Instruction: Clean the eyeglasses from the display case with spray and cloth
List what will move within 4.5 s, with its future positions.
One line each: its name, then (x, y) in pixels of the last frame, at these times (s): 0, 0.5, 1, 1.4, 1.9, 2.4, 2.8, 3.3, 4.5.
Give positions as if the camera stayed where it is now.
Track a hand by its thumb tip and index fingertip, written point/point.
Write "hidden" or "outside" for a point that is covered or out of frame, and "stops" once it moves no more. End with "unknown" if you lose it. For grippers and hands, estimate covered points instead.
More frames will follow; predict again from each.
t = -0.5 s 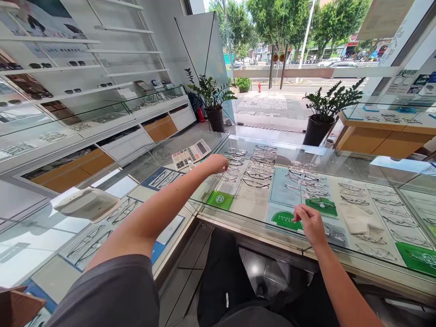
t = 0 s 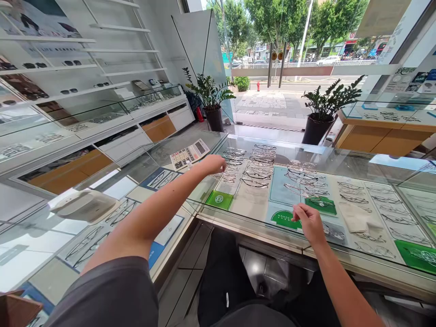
thin metal-rimmed eyeglasses: hidden hidden (243, 151) (286, 152) (289, 160) (288, 159) (291, 155) (291, 164) (286, 158)
left hand: (220, 171)/(223, 172) (225, 168)/(226, 167) (240, 152)/(238, 153) (288, 153)/(281, 156) (290, 161)/(284, 164) (288, 160)/(286, 164) (287, 160)/(284, 165) (292, 166)/(289, 170) (288, 160)/(284, 164)
right hand: (294, 206)/(297, 221) (296, 205)/(297, 218) (297, 202)/(297, 214) (303, 158)/(302, 171) (290, 166)/(289, 167) (297, 162)/(297, 165) (313, 155)/(319, 151) (296, 163)/(302, 155) (286, 168)/(288, 157)

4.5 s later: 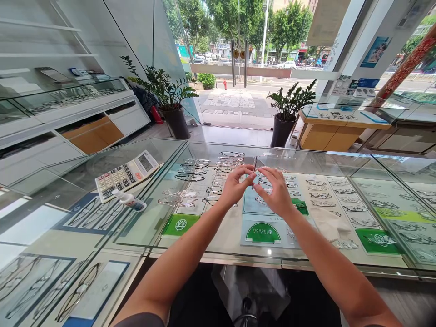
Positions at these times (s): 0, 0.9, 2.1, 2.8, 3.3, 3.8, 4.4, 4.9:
thin metal-rimmed eyeglasses: (255, 172) (264, 180) (268, 172) (258, 178) (267, 170) (269, 171) (269, 173) (268, 174)
small white spray bottle: (129, 201) (131, 208) (225, 161) (246, 180) (250, 181) (249, 186) (132, 187) (88, 214)
left hand: (257, 175)/(254, 178) (142, 206)/(124, 202) (213, 143)/(229, 171) (250, 168)/(247, 191) (253, 170)/(247, 193) (258, 174)/(248, 195) (149, 192)/(140, 187) (107, 217)/(88, 212)
right hand: (256, 184)/(257, 171) (267, 179)/(262, 175) (268, 177)/(263, 176) (257, 189)/(249, 192) (269, 178)/(260, 180) (271, 176)/(262, 177) stops

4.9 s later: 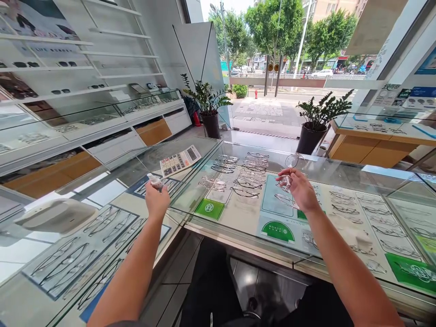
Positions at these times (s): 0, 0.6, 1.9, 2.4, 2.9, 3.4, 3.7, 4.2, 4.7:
thin metal-rimmed eyeglasses: (288, 171) (334, 182) (399, 230) (403, 232) (387, 225) (327, 186) (299, 165) (290, 160) (287, 162)
beige cleaning cloth: (356, 237) hidden (344, 228) (343, 230) (335, 234) (300, 199) (282, 176) (281, 168) (281, 172)
left hand: (166, 187)/(156, 181) (256, 210)/(256, 202) (332, 217)/(324, 210) (325, 221)/(331, 217) (344, 220)/(333, 216) (301, 184)/(285, 185) (282, 162)/(269, 167) (278, 163)/(269, 167) (280, 170)/(278, 174)
right hand: (292, 174)/(283, 174) (333, 184)/(323, 182) (405, 236)/(388, 230) (407, 237)/(390, 231) (391, 230)/(374, 225) (331, 193)/(319, 192) (303, 162)/(291, 164) (291, 161)/(284, 162) (289, 164)/(281, 166)

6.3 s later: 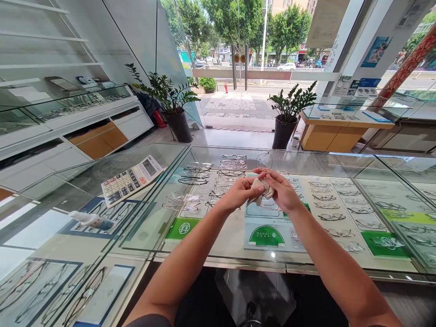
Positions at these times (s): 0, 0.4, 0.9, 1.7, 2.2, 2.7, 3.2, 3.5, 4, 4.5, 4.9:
thin metal-rimmed eyeglasses: (265, 172) (264, 173) (264, 174) (266, 172) (267, 172) (266, 171) (257, 176) (256, 176) (257, 177) (256, 175) (255, 178)
beige cleaning cloth: (262, 188) (258, 189) (263, 191) (264, 193) (261, 192) (264, 192) (252, 180) (249, 181) stops
left hand: (266, 188)/(264, 192) (266, 183)/(264, 185) (265, 187)/(265, 192) (265, 184)/(268, 187) (266, 184)/(267, 178) (259, 176)/(263, 185) (246, 166)/(254, 177) (248, 167)/(250, 179) (253, 179)/(257, 174) (258, 179)/(253, 176) (248, 169)/(249, 178)
right hand: (267, 175)/(260, 177) (264, 176)/(258, 179) (267, 174)/(265, 175) (266, 176)/(265, 175) (266, 177)/(267, 174) (268, 173)/(268, 175) (265, 177)/(263, 182) (260, 183)/(258, 188) (261, 183)/(260, 185) (255, 186)/(253, 186) (255, 186)/(252, 187)

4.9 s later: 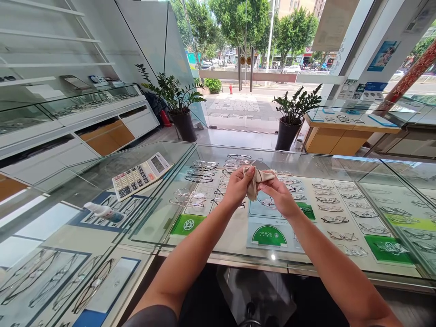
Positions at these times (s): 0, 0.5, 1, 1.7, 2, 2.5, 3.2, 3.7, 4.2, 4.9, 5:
thin metal-rimmed eyeglasses: (261, 177) (261, 176) (261, 178) (267, 172) (280, 165) (292, 157) (288, 164) (298, 141) (288, 136) (274, 128) (275, 128)
beige cleaning cloth: (256, 181) (258, 176) (258, 175) (257, 178) (260, 181) (280, 235) stops
left hand: (255, 168)/(255, 177) (264, 178)/(259, 172) (260, 174)/(260, 170) (247, 161)/(253, 166) (252, 164)/(257, 170) (295, 222)/(291, 226) (279, 171)/(273, 141) (287, 148)/(280, 117) (277, 145)/(262, 124) (268, 138)/(249, 122) (268, 138)/(251, 123)
right hand: (260, 185)/(257, 185) (261, 184)/(259, 185) (262, 182)/(261, 186) (272, 177)/(270, 181) (284, 170)/(282, 173) (297, 164)/(295, 167) (298, 164)/(298, 172) (305, 137)/(306, 146) (304, 131)/(295, 134) (289, 141)/(298, 122) (291, 140)/(298, 121)

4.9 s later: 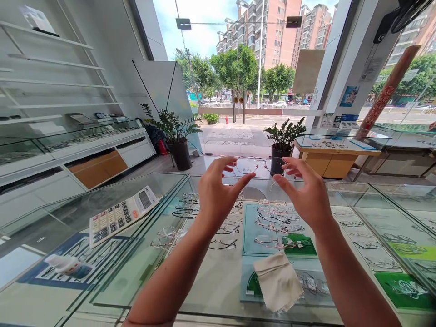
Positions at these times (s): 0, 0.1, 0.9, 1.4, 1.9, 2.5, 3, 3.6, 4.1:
right hand: (275, 178)/(281, 160) (276, 177)/(282, 159) (278, 176)/(282, 161) (279, 177)/(283, 161) (281, 176)/(283, 161) (283, 175)/(281, 161) (283, 175)/(283, 159) (287, 167)/(287, 157) (292, 166)/(288, 164)

